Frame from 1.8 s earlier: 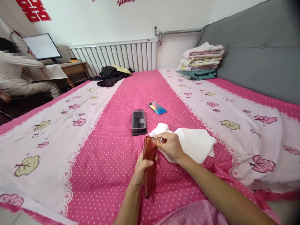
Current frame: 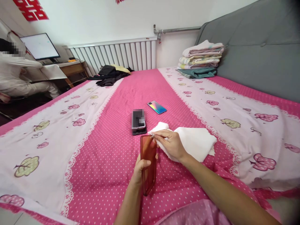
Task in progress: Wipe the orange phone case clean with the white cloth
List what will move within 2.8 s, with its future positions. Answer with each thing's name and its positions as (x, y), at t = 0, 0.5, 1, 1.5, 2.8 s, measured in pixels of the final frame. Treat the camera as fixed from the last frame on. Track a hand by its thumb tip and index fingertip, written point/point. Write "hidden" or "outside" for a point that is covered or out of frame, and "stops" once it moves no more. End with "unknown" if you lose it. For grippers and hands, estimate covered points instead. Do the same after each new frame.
orange phone case: (149, 164) (148, 157) (149, 151) (154, 154) (157, 154)
small white cloth: (160, 130) (165, 138) stops
left hand: (149, 162)/(154, 146) (152, 163)/(157, 144) (155, 159)/(138, 136) (157, 162)/(143, 137) (160, 163)/(147, 139)
right hand: (155, 136)/(151, 134) (163, 126)/(162, 126) (164, 126)/(163, 125) (161, 137)/(162, 136) (166, 142)/(163, 143)

